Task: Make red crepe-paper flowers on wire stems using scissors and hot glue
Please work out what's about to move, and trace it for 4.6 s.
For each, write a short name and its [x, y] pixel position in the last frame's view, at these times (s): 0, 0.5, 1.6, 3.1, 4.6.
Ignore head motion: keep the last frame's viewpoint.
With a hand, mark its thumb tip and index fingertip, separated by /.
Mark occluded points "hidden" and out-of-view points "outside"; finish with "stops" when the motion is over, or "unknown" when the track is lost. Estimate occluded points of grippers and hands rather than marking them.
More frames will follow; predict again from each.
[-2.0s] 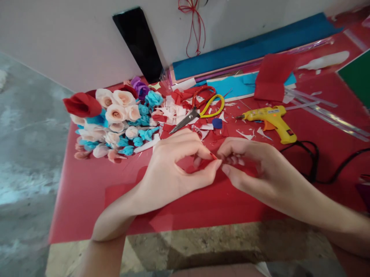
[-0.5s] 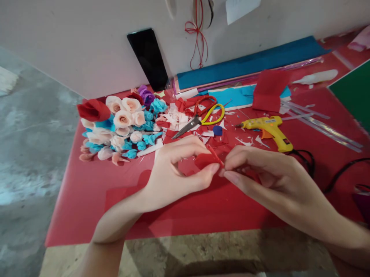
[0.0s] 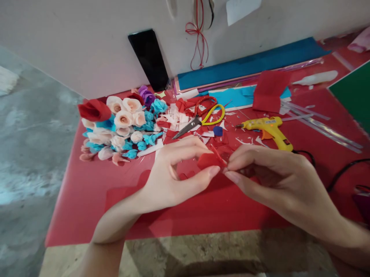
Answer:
left hand: [217, 170]/[219, 172] [221, 174]/[220, 172] [218, 170]/[220, 175] [220, 171]/[214, 177] [219, 172]/[234, 174]
right hand: [227, 173]/[233, 180] [229, 175]/[234, 182] [227, 177]/[231, 188] [226, 176]/[231, 182] [221, 178]/[224, 181]

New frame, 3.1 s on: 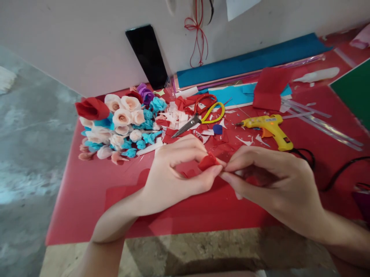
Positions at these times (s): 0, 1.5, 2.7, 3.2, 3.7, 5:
red crepe-paper bud on wire stem: [210, 161] [210, 164] [213, 160] [215, 160] [224, 156] [225, 178]
left hand: [220, 169]/[213, 175] [218, 170]/[234, 173] [214, 170]/[223, 171] [216, 170]/[224, 171] [213, 161]/[229, 163] [221, 181]/[221, 188]
right hand: [226, 174]/[231, 181] [220, 176]/[223, 179] [223, 176]/[226, 178] [224, 175]/[219, 177] [226, 169]/[228, 169] [235, 181]/[229, 182]

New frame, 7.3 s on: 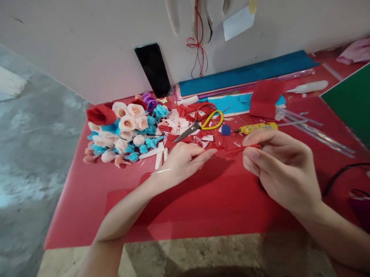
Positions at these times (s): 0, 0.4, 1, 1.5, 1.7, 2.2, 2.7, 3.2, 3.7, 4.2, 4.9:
red crepe-paper bud on wire stem: [231, 152] [224, 159] [221, 163] [220, 154] [216, 154] [203, 135] [207, 141] [199, 126] [194, 123] [191, 119] [202, 129]
yellow hot glue gun: [264, 129] [264, 129] [264, 129] [264, 129] [264, 129] [265, 132] [289, 117] [259, 131] [244, 135] [255, 121] [250, 128]
left hand: [214, 154]/[201, 170] [222, 176]/[234, 161] [218, 170]/[227, 164] [207, 161]/[215, 156] [207, 160]/[213, 155] [200, 135]/[205, 138] [205, 142]/[209, 142] [195, 130]/[198, 126] [191, 124]/[194, 122] [188, 121]/[191, 121] [201, 134]/[206, 133]
right hand: [248, 150]/[248, 149] [233, 159]/[236, 160] [227, 162]/[230, 161] [236, 144]/[231, 136] [233, 155]/[227, 129] [265, 138]/[266, 133] [283, 132]/[282, 127] [263, 150]/[268, 136] [252, 152]/[254, 136] [260, 139]/[257, 134] [269, 144]/[253, 149]

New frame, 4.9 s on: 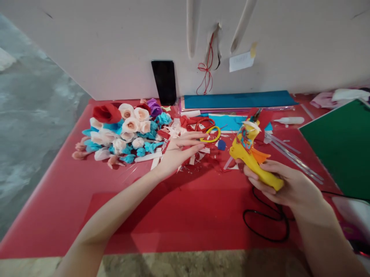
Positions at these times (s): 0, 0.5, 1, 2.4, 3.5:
red crepe-paper bud on wire stem: [205, 142] [220, 163] [219, 161] [213, 152] [227, 179]
yellow hot glue gun: [247, 148] [239, 164] [236, 166] [251, 150] [237, 158]
left hand: [204, 146]/[208, 146] [216, 164]/[227, 162] [216, 161]/[224, 158] [208, 153]/[214, 154] [221, 184]/[236, 180]
right hand: [260, 163]/[247, 166] [252, 177]/[236, 180] [250, 179]/[237, 185] [258, 170]/[249, 176] [241, 177]/[236, 180]

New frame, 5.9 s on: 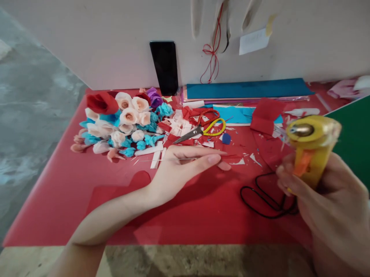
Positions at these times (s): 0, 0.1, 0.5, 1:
red crepe-paper bud on wire stem: [225, 156] [230, 162] [239, 175] [239, 179]
yellow hot glue gun: hidden [307, 142] [272, 149] [272, 153]
left hand: [218, 158]/[225, 157] [225, 164]/[232, 164] [236, 179]/[241, 178] [237, 184]/[241, 181]

